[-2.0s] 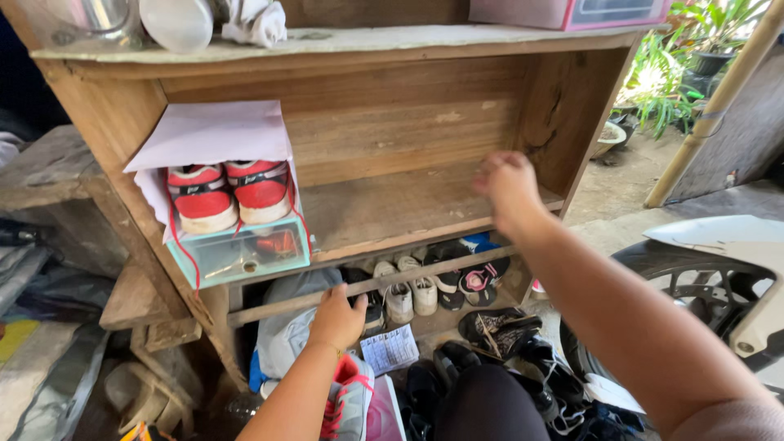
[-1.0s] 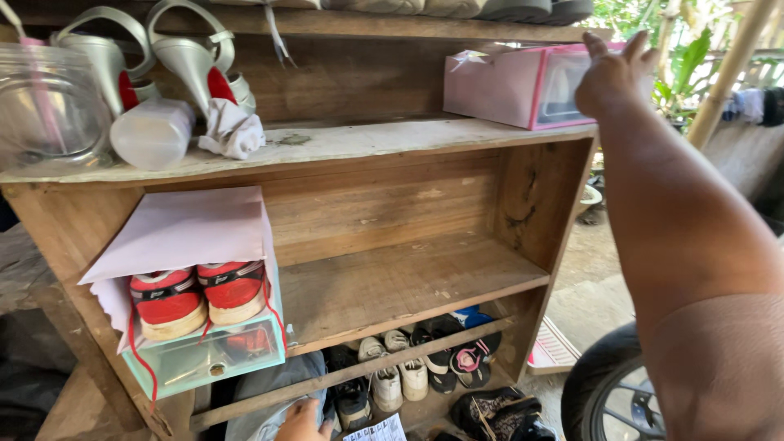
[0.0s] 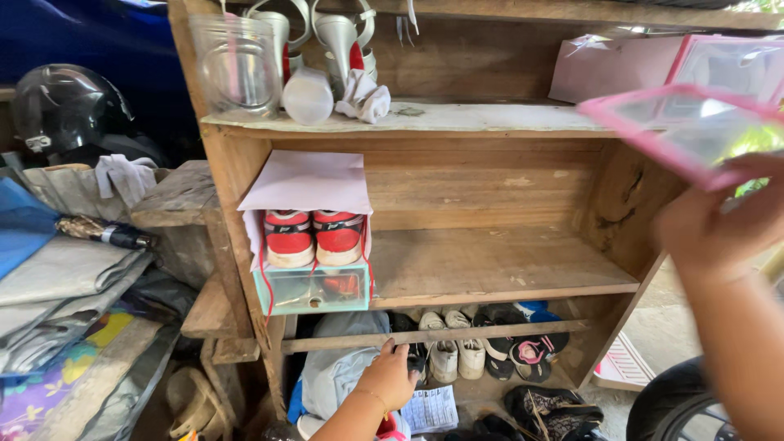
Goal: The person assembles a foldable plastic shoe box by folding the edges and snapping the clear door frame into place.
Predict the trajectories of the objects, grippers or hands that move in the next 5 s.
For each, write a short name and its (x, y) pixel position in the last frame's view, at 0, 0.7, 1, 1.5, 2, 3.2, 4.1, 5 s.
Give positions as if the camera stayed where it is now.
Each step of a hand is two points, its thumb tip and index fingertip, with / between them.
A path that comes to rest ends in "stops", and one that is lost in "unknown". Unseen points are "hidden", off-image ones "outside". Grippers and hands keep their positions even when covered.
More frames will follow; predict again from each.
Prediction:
pink-framed clear door panel: (692, 130) (396, 303) (380, 324) (423, 361) (418, 313) (319, 179) (299, 183) (299, 183)
pink plastic shoe box with white shoes: (655, 67) (655, 67) (655, 67) (655, 67) (655, 67) (655, 67) (704, 87) (661, 75)
left hand: (415, 375)/(403, 344) (331, 351)/(342, 348) (312, 348)/(320, 352) (396, 405)/(385, 391) (427, 343)/(418, 342) (320, 192)/(325, 203) (372, 329)/(355, 312) (403, 371)/(393, 360)
right hand: (662, 179)/(670, 174) (431, 330)/(425, 332) (434, 329)/(425, 329) (483, 364)/(484, 347) (469, 340)/(464, 325) (468, 340)/(467, 327) (662, 122)/(731, 99) (691, 31)/(778, 74)

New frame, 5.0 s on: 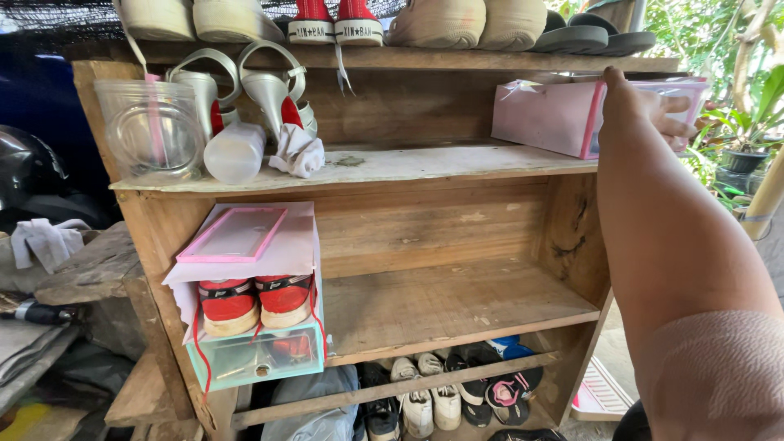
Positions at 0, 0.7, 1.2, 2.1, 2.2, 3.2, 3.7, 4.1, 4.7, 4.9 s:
pink plastic shoe box with white shoes: (582, 115) (577, 118) (581, 132) (614, 117) (615, 116) (657, 179) (588, 300) (497, 378) (414, 375) (410, 365)
left hand: (363, 430)/(353, 418) (383, 424)/(377, 414) (417, 399)/(414, 385) (605, 162)/(591, 152) (604, 153)/(597, 153) (524, 184)/(544, 210) (471, 343)/(485, 332) (379, 422)/(400, 399) (352, 408)/(377, 418) (354, 398)/(377, 395)
right hand: (604, 73)/(686, 110) (583, 103)/(602, 78) (665, 97)/(687, 96) (732, 124)/(708, 138) (727, 125)/(702, 133) (758, 216)/(712, 178) (633, 358)/(595, 359) (545, 398)/(515, 399) (467, 407)/(454, 415) (481, 389)/(456, 394)

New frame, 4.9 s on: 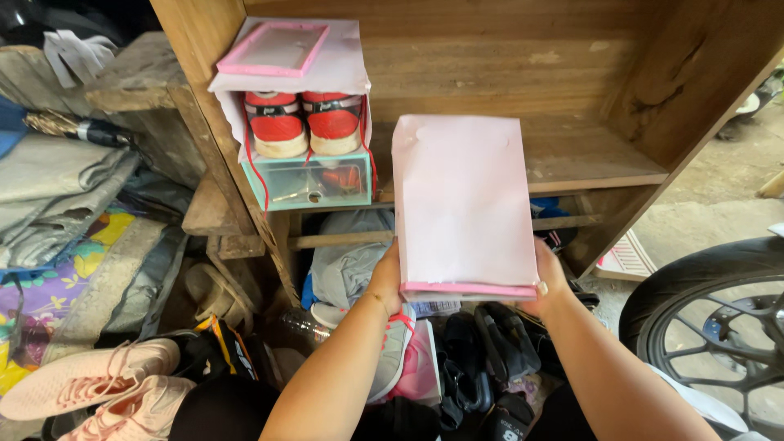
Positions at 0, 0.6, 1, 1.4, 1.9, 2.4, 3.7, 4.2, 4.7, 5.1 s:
pink plastic shoe box with white shoes: (463, 206) (461, 180) (452, 185) (454, 183) (476, 197) (476, 202) (467, 222) (482, 204) (456, 185) (462, 195)
black cloth: (394, 421) (394, 421) (412, 438) (377, 352) (411, 145) (461, 118) (563, 92) (463, 116) (339, 342) (499, 114)
left hand: (402, 234)/(423, 235) (397, 250)/(404, 265) outside/(396, 413) (332, 284)/(362, 283) (477, 157)/(461, 91) (445, 123)/(453, 69) (492, 92)/(535, 57) (411, 80)/(447, 14) (379, 245)/(376, 239) (442, 120)/(488, 64)
right hand: (532, 237)/(504, 240) (531, 236)/(476, 233) (514, 234)/(471, 230) (531, 246)/(489, 224) (536, 236)/(492, 226) (541, 234)/(498, 222) (514, 227)/(481, 226) (511, 229)/(496, 234) (506, 233)/(487, 232) (495, 227)/(480, 228)

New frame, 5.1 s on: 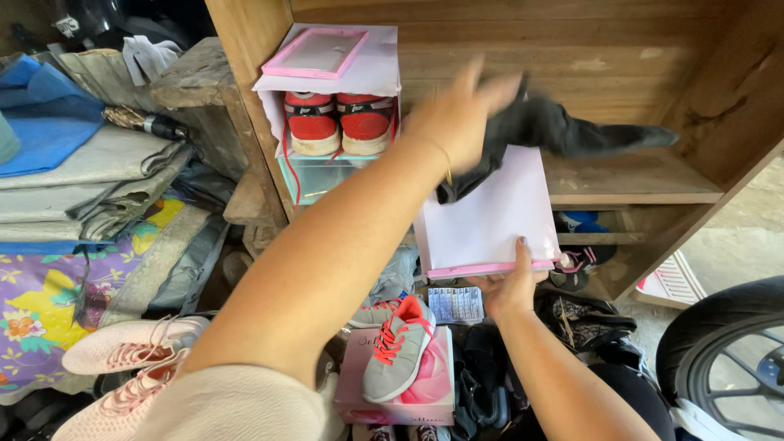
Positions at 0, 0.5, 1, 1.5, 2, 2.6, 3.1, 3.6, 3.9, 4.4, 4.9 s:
pink plastic shoe box with white shoes: (490, 208) (488, 191) (507, 191) (503, 191) (520, 192) (551, 205) (543, 203) (546, 202) (544, 202) (543, 188) (490, 165)
black cloth: (533, 129) (388, 434) (400, 404) stops
left hand: (470, 131)/(519, 78) (397, 419)/(419, 417) (461, 202)/(416, 186) (434, 153)/(410, 163) (421, 142)/(419, 148) (447, 169)/(440, 170) (442, 163)/(438, 172) (445, 163)/(447, 137) (447, 192)/(480, 170) (441, 128)/(458, 104) (447, 220)/(434, 185)
right hand: (522, 243)/(507, 244) (539, 240)/(538, 250) (565, 231)/(550, 237) (578, 222)/(557, 230) (591, 212)/(588, 215) (644, 223)/(622, 215) (626, 229)/(611, 221) (627, 224)/(611, 212) (625, 221)/(611, 209) (658, 212)/(614, 225) (548, 210)/(554, 211)

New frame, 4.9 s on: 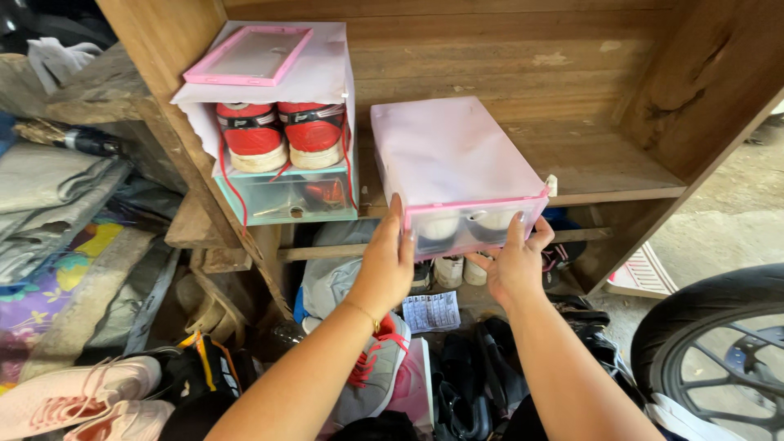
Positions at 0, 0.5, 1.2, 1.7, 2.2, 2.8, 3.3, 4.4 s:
pink plastic shoe box with white shoes: (456, 172) (427, 150) (425, 149) (428, 147) (426, 150) (430, 151) (432, 145) (432, 143)
left hand: (413, 235)/(397, 198) (392, 220)/(388, 185) (424, 189)/(426, 183) (421, 208)/(431, 195) (418, 241)/(420, 224) (424, 168)/(429, 163) (439, 164)/(443, 158) (452, 160)/(458, 155)
right hand: (519, 216)/(526, 214) (476, 207)/(481, 205) (481, 206)/(488, 196) (484, 204)/(488, 198) (483, 202)/(486, 199) (490, 201)/(501, 180) (496, 188)/(496, 172) (492, 182)/(493, 173)

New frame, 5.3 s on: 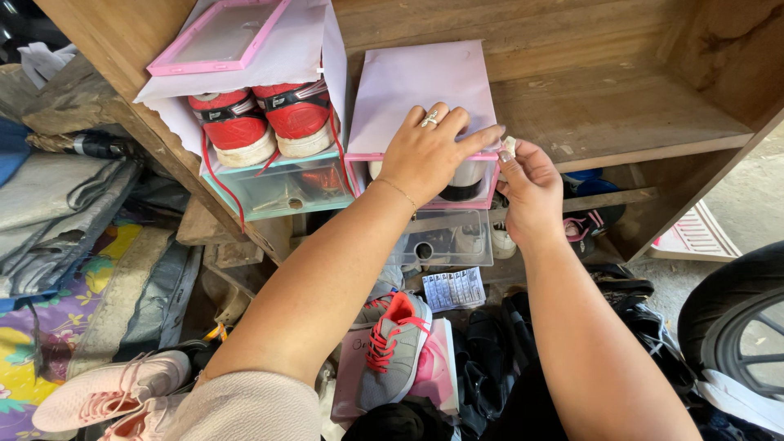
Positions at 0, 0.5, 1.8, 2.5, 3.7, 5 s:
left hand: (461, 142)/(499, 129) (471, 144)/(484, 141) (480, 132)/(489, 133) (480, 139)/(488, 134) (473, 133)/(478, 130) (459, 145)/(461, 147)
right hand: (505, 153)/(504, 143) (502, 160)/(500, 147) (510, 143)/(510, 134) (499, 144)/(510, 139) (492, 159)/(505, 145) (500, 135)/(511, 134)

